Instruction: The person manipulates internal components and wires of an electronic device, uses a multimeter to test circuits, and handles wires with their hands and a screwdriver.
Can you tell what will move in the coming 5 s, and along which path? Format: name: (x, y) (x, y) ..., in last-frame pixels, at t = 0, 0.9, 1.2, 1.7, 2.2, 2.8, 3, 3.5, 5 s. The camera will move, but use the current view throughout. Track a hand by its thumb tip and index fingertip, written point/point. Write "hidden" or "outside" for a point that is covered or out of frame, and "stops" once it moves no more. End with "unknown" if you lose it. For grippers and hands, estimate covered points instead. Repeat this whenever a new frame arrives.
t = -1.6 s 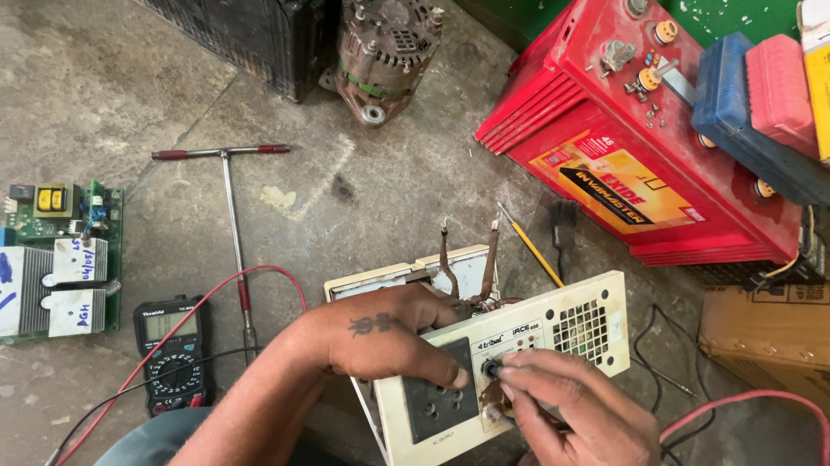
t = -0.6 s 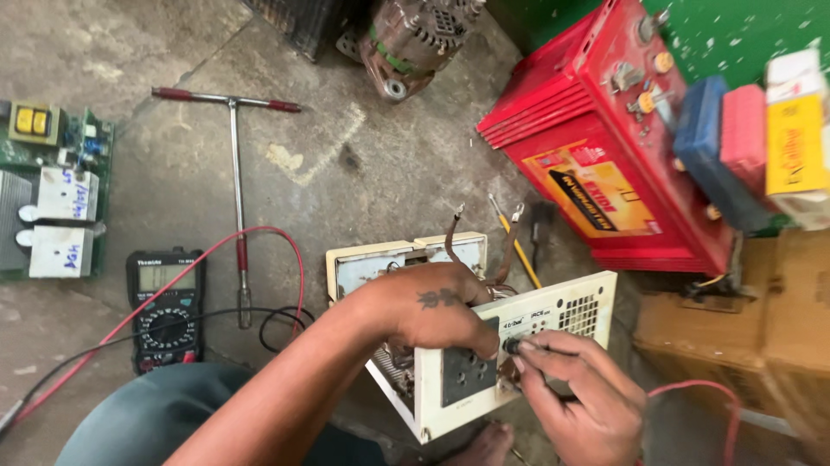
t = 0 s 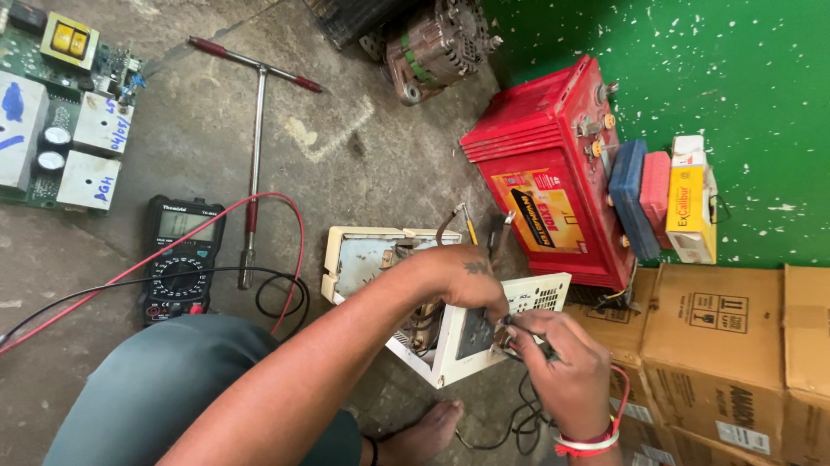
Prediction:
left hand: (497, 318)/(476, 305) (498, 320)/(484, 304) (500, 321)/(483, 302) (499, 316)/(489, 300) (497, 315)/(488, 302) (495, 316)/(487, 305) (498, 317)/(490, 304) (513, 311)/(497, 298) (507, 308)/(497, 299)

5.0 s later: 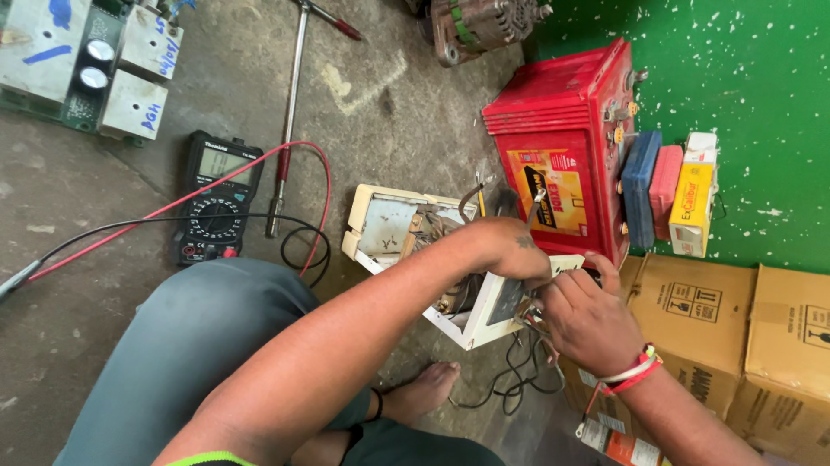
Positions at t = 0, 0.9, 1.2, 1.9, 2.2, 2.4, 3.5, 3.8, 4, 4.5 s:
cream open inverter case: (447, 263) (442, 265) (441, 267) (444, 268) (436, 265) (435, 264) (429, 253) (430, 250) (425, 259) (420, 278)
left hand: (531, 282)/(518, 274) (532, 282)/(515, 274) (530, 283)/(509, 272) (537, 288)/(514, 273) (532, 285)/(508, 276) (527, 282)/(503, 276) (512, 282)/(494, 268) (512, 274)/(499, 262) (501, 290)/(482, 269) (480, 375)/(477, 355)
right hand: (543, 307)/(546, 293) (544, 306)/(548, 298) (533, 301)/(541, 298) (536, 307)/(539, 298) (535, 292)/(526, 307) (548, 300)/(534, 308) (519, 294)/(503, 315) (524, 367)/(498, 364) (523, 373)/(470, 337) (479, 382)/(464, 366)

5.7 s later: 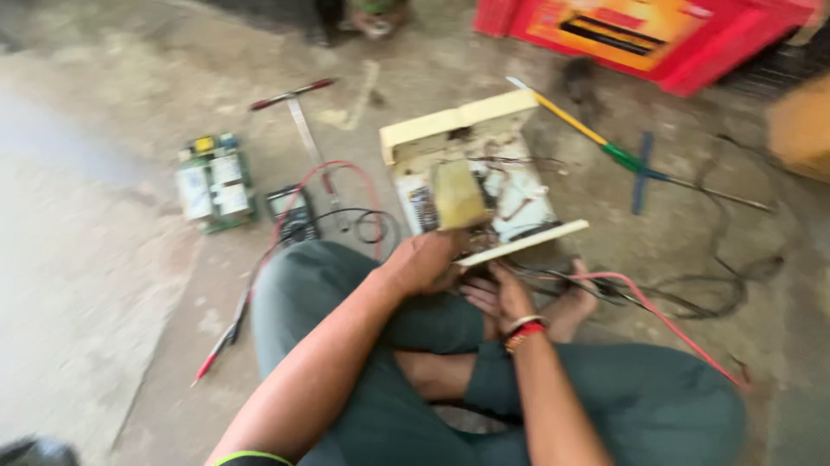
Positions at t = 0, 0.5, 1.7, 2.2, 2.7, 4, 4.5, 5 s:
cream open inverter case: (473, 188) (452, 193) (442, 201) stops
red multimeter probe with lead: (211, 359) (148, 380) hidden (463, 265) (507, 221) (483, 233) (498, 259) (458, 247)
black multimeter probe with lead: (239, 318) (233, 304) hidden (400, 216) (448, 228) (463, 289) (457, 241) (422, 189)
left hand: (454, 264)/(454, 247) (239, 315)/(215, 295) (168, 333)/(162, 347) (423, 221)/(428, 232) (435, 220)/(451, 222) (441, 240)/(440, 243) (431, 205)/(437, 210) (393, 143)/(410, 168)
right hand: (494, 263)/(483, 263) (421, 276)/(425, 268) (511, 239)/(510, 229) (497, 240)/(474, 261) (504, 237)/(514, 233) (477, 236)/(475, 227) (484, 257)/(480, 253) (448, 260)/(471, 260)

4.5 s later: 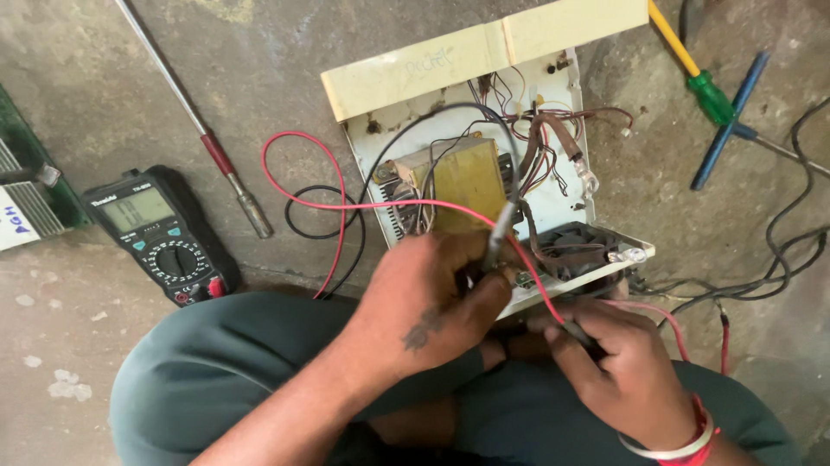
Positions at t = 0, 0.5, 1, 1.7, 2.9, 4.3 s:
red multimeter probe with lead: (580, 337) (505, 277) (536, 263) (503, 317) (579, 289) (546, 282)
black multimeter probe with lead: (494, 246) (422, 205) (454, 206) (505, 250) (470, 294) (485, 301)
left hand: (502, 285)/(506, 282) (454, 192)/(486, 251) (493, 210)/(526, 258) (529, 282)/(534, 312) (481, 304)/(479, 284) (477, 317)/(459, 321)
right hand: (559, 333)/(551, 321) (483, 297)/(516, 290) (489, 291)/(520, 281) (515, 328)/(517, 307) (563, 294)/(565, 270) (536, 289)/(533, 269)

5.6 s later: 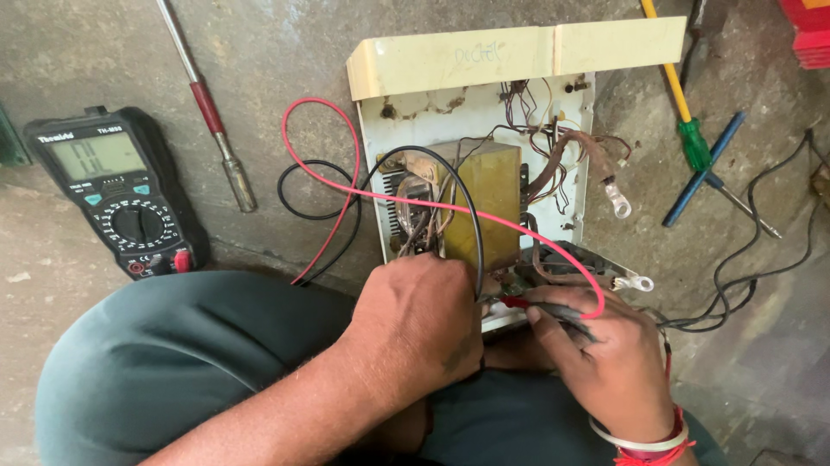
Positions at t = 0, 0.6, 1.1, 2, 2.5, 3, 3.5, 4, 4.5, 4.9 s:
red multimeter probe with lead: (545, 308) (543, 308) (542, 308) (545, 306) (552, 300) (574, 289) (508, 296) stops
black multimeter probe with lead: (480, 303) (487, 307) (491, 302) (494, 305) (515, 314) (541, 307) (575, 298) (565, 306) (558, 306) (554, 304)
left hand: (466, 323)/(449, 321) (462, 322)/(451, 327) (467, 323)/(457, 322) (467, 326)/(463, 320) (513, 328)/(499, 316) (559, 356)/(528, 320) (475, 312)/(495, 291) (472, 314)/(489, 294) (475, 314)/(483, 302) (471, 319)/(478, 306)
right hand: (533, 314)/(534, 295) (533, 315)/(537, 294) (531, 313)/(538, 292) (533, 313)/(537, 293) (543, 306)/(551, 282) (563, 337)/(560, 284) (575, 321)/(575, 297) (550, 312)/(560, 289) (543, 310)/(547, 289) (531, 303)/(541, 286)

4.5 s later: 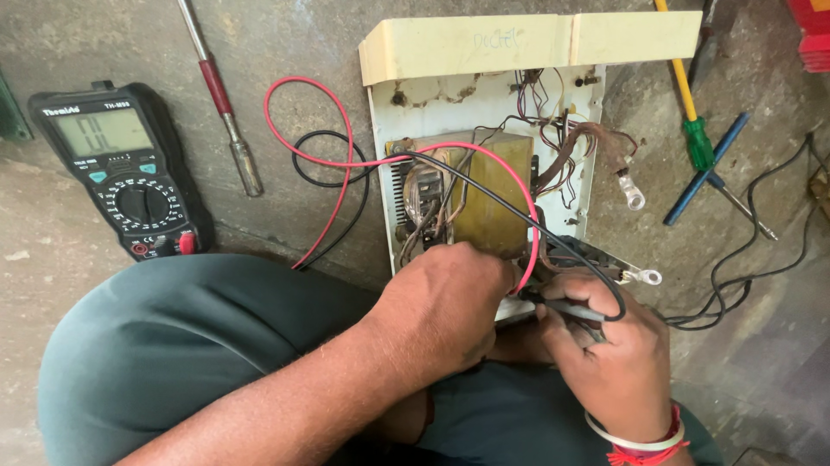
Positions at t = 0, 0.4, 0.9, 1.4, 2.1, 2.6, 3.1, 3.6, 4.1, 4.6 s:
cream open inverter case: (495, 166) (495, 166) (495, 166) (495, 166) (495, 166) (495, 166) (532, 178) (528, 151) (517, 171) (517, 156)
red multimeter probe with lead: (510, 294) (509, 294) (514, 289) (515, 290) (531, 296) (530, 298) (279, 117) (180, 148) (119, 168) (119, 168)
black multimeter probe with lead: (565, 307) (561, 305) (554, 302) (551, 305) (565, 305) (567, 295) (290, 87) (215, 121) (167, 143) (167, 143)
left hand: (482, 314)/(490, 301) (478, 318)/(485, 305) (476, 327)/(480, 308) (477, 326)/(479, 312) (514, 321)/(509, 309) (573, 333)/(573, 266) outside outside (445, 206)/(389, 120) (479, 272)/(431, 209)
right hand: (550, 310)/(555, 290) (538, 303)/(549, 286) (530, 305)/(540, 285) (530, 308)/(538, 284) (535, 321)/(546, 302) (547, 309)/(555, 287) (468, 346)/(481, 306) (451, 315)/(467, 288) (567, 338)/(588, 297) (574, 321)/(603, 289)

